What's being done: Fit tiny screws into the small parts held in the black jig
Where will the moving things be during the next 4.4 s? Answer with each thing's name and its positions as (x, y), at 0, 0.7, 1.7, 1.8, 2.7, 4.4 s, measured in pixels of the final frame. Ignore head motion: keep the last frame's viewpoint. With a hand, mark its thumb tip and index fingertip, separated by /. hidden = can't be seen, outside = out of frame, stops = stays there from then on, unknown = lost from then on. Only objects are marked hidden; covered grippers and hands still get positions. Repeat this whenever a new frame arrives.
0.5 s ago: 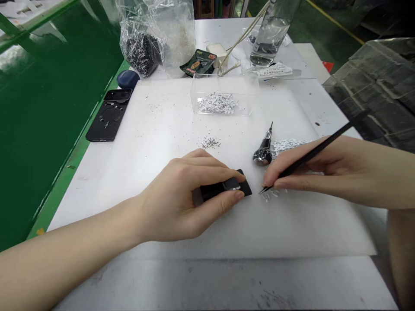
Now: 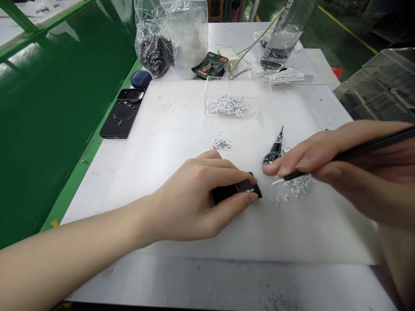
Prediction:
black jig: (236, 191) (234, 193) (233, 194) (234, 194) (232, 194) (241, 206)
long black tweezers: (347, 155) (322, 168) (309, 168) (308, 168) (308, 168) (327, 146)
tiny white part: (275, 182) (251, 190) (250, 192) (250, 192) (250, 192) hidden
left hand: (254, 199)/(260, 193) (256, 200)/(251, 198) (252, 200)/(254, 201) (253, 201)/(255, 200) (253, 199)/(255, 202) (264, 219)/(269, 206)
right hand: (302, 170)/(303, 167) (277, 188)/(272, 184) (273, 183)/(270, 182) (273, 185)/(270, 184) (273, 183)/(270, 182) (280, 151)/(279, 148)

